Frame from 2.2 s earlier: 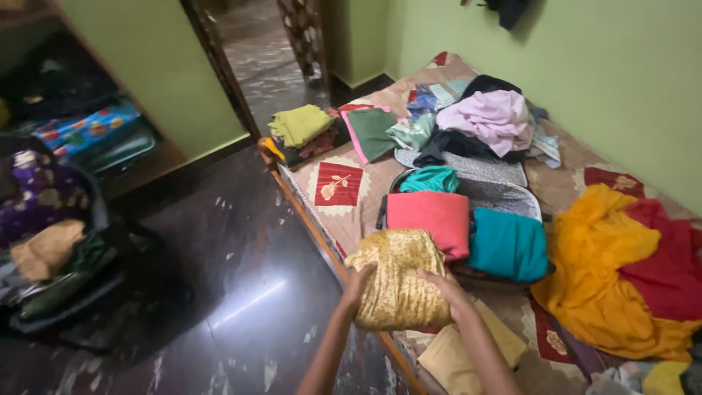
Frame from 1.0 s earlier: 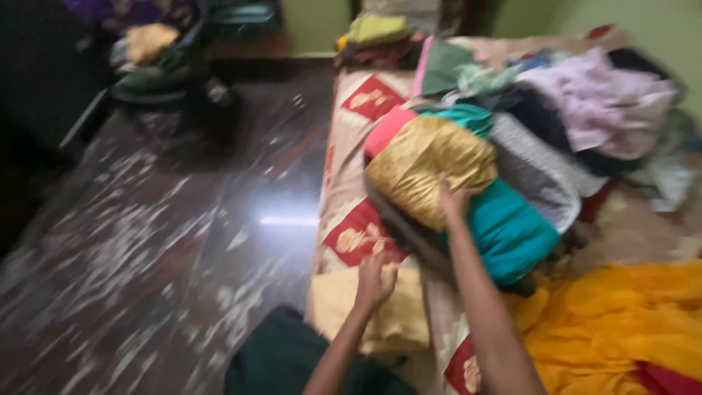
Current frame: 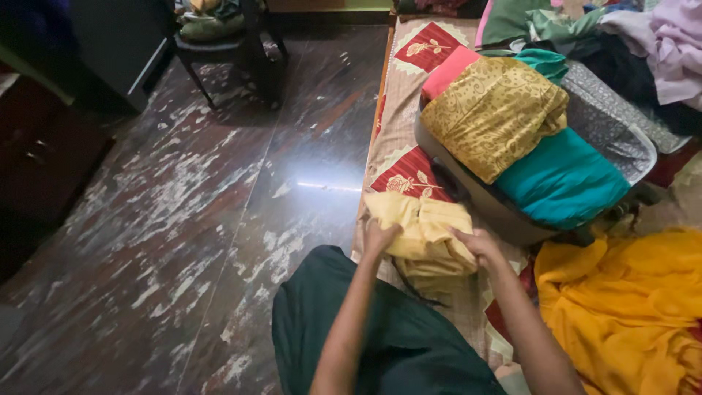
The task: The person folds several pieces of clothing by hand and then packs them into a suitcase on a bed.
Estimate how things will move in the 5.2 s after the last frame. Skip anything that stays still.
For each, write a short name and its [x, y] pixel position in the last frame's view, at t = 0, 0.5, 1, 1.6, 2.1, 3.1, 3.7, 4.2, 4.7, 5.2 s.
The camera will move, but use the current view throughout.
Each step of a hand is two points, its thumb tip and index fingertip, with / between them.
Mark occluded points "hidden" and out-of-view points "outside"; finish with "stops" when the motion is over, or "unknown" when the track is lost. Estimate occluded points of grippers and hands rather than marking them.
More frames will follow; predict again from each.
gold patterned garment: [494, 115] [494, 115] [494, 115] [494, 115] [494, 115] [468, 94] [449, 104] [449, 107] [467, 112] [449, 120]
pale yellow folded garment: [422, 230] [417, 199] [485, 133] [535, 85] [571, 62] [487, 143] hidden hidden hidden hidden
mustard folded cloth: [437, 280] [437, 280] [437, 280] [437, 280] [437, 280] [437, 280] [437, 280] [437, 280] [451, 263] [600, 83]
left hand: [399, 227]/[389, 220] [384, 197]/[378, 184] [479, 179]/[471, 153] [513, 116]/[472, 103] [516, 123]/[470, 96] [463, 123]/[433, 104] [462, 119]/[471, 89] [452, 122]/[471, 94] [469, 142]/[485, 101] [494, 138]/[466, 92]
right hand: [450, 229]/[450, 233] [453, 193]/[456, 181] [468, 137]/[485, 118] [525, 100]/[527, 94] [570, 72]/[568, 71] [450, 124]/[451, 114] [484, 84]/[477, 87] [451, 176]/[447, 188] [419, 267]/[409, 255] [576, 108]/[569, 95]

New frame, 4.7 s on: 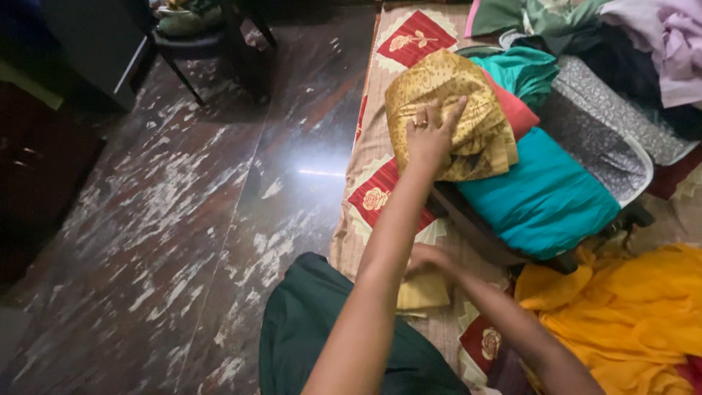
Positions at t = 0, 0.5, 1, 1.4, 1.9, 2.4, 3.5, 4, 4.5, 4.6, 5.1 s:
gold patterned garment: [444, 113] [424, 124] [387, 114] [370, 109] [404, 112] [409, 120] [438, 155] [620, 111] [588, 139] [583, 144] [572, 148]
mustard folded cloth: [422, 291] [554, 117] [497, 78] [409, 91] hidden hidden hidden hidden hidden hidden hidden
left hand: [448, 144]/[463, 100] [474, 141]/[440, 93] [386, 111]/[374, 99] [360, 113]/[353, 102] [431, 120]/[410, 74] [446, 154]/[438, 112] [380, 132]/[411, 129] [516, 124]/[520, 118] [556, 201]/[550, 170] stops
right hand: [400, 281]/[391, 266] [559, 111]/[553, 94] [499, 80]/[491, 72] [417, 99]/[411, 92] [439, 80]/[424, 83] [426, 92]/[448, 75] [474, 151]/[462, 113] [639, 101]/[680, 49] [549, 146]/[546, 134] [543, 152]/[535, 139] [534, 168]/[531, 164]

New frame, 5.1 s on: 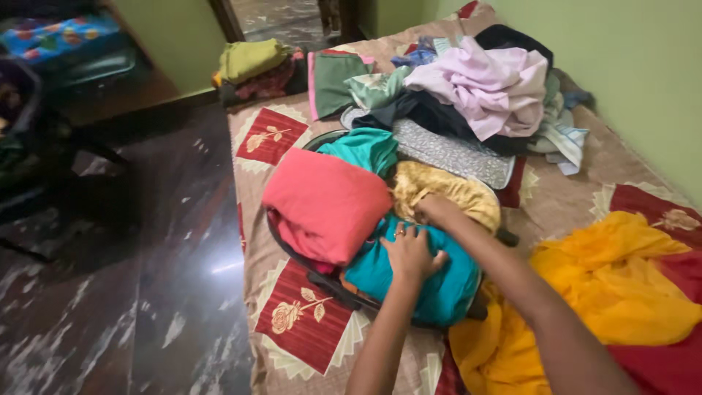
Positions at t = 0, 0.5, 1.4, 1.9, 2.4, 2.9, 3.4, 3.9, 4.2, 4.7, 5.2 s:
gold patterned garment: [448, 195] [452, 199] [462, 197] [449, 196] [448, 208] [409, 222] stops
yellow and red scarf: [636, 291] [636, 291] [636, 291] [636, 291] [636, 291] [636, 291] [626, 346] [489, 377] outside [254, 372] [186, 305]
left hand: [446, 257]/[426, 231] [444, 260]/[428, 231] [446, 213]/[445, 196] [446, 230]/[439, 215] [435, 245]/[430, 220] [406, 289]/[416, 258] [366, 317]/[372, 304] [343, 354]/[348, 313] [318, 322]/[313, 302] [215, 253]/[234, 241] [81, 211]/[110, 207]
right hand: [426, 222]/[422, 219] [424, 222]/[415, 217] [454, 211]/[467, 196] [441, 223]/[436, 218] [426, 227]/[429, 223] [506, 251]/[547, 245] [480, 315]/[487, 313] [386, 255]/[389, 237] [203, 301]/[208, 276] [306, 283]/[324, 275] [323, 292]/[319, 285]

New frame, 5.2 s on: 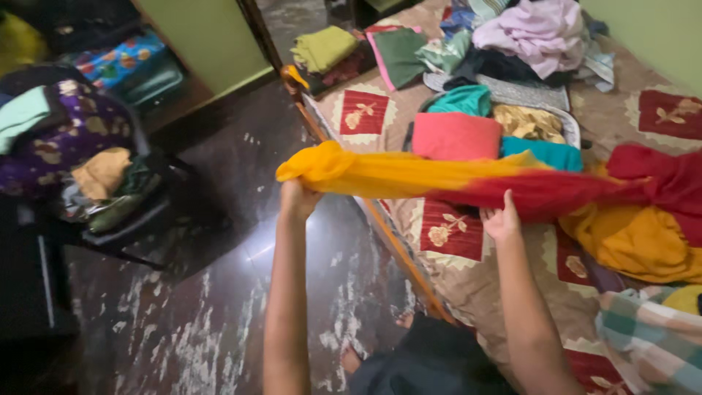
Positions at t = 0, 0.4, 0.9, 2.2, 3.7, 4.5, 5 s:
yellow and red scarf: [472, 183] [310, 222] [243, 264] [21, 208] outside [10, 132] outside
left hand: [295, 162]/[312, 156] [179, 220]/[190, 208] [170, 251]/[182, 251] [22, 154]/[35, 146] outside outside/[3, 130] outside
right hand: [511, 183]/[490, 188] [424, 189]/[422, 200] [279, 185]/[285, 190] [59, 171]/[59, 159] [45, 47]/[57, 56] [91, 60]/[106, 69] [79, 64]/[96, 69]

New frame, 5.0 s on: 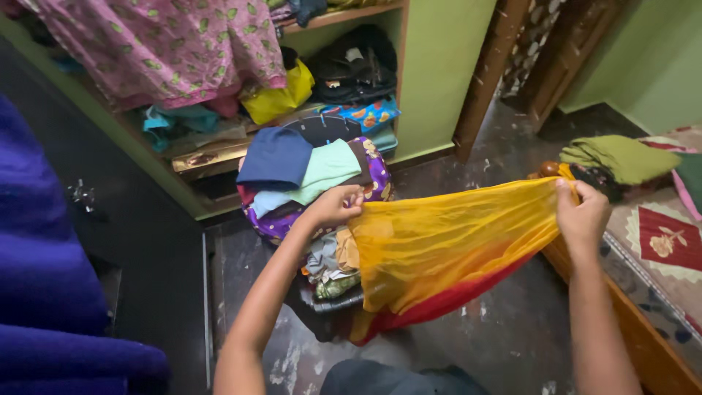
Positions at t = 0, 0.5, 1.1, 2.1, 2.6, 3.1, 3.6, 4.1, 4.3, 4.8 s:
yellow and red scarf: [450, 252] [459, 268] [450, 269] [424, 292] [435, 283] [429, 276] [412, 256] [444, 286] [443, 294] [438, 316]
left hand: [361, 211]/[358, 204] [388, 227]/[397, 217] [366, 217]/[361, 218] [458, 202]/[455, 197] [465, 195]/[468, 186] [466, 194]/[473, 189] [338, 127]/[345, 119] [333, 255]/[333, 251] [367, 254]/[369, 254] [457, 253]/[456, 244]
right hand: [561, 180]/[565, 185] [547, 189]/[553, 189] [542, 198]/[547, 197] [453, 240]/[454, 235] [466, 236]/[467, 215] [435, 253]/[433, 239] [488, 260]/[483, 257] [524, 214]/[528, 211] [496, 219]/[500, 217] [463, 249]/[462, 243]

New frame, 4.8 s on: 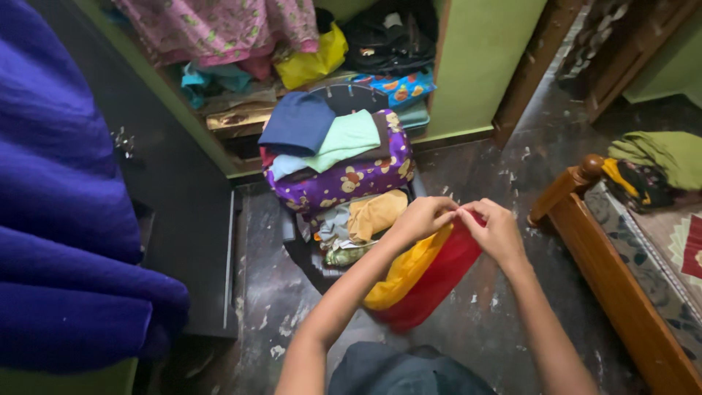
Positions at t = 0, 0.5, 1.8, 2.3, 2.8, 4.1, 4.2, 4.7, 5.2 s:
yellow and red scarf: [428, 272] [427, 246] [425, 199] [419, 207] [389, 209] [409, 210] [414, 211] [450, 208] [467, 265]
left hand: [456, 215]/[457, 208] [446, 157]/[449, 153] [392, 71]/[395, 70] [381, 74]/[385, 73] [384, 79]/[388, 77] [414, 107]/[416, 106] [423, 106]/[425, 106] [511, 70]/[516, 71] [423, 193]/[426, 194]
right hand: [461, 211]/[461, 205] [464, 217]/[465, 218] [510, 233]/[511, 229] [478, 256]/[473, 253] [457, 244]/[458, 244] [440, 204]/[439, 205] [450, 213]/[450, 216] [444, 283]/[444, 292] [531, 243]/[531, 242]

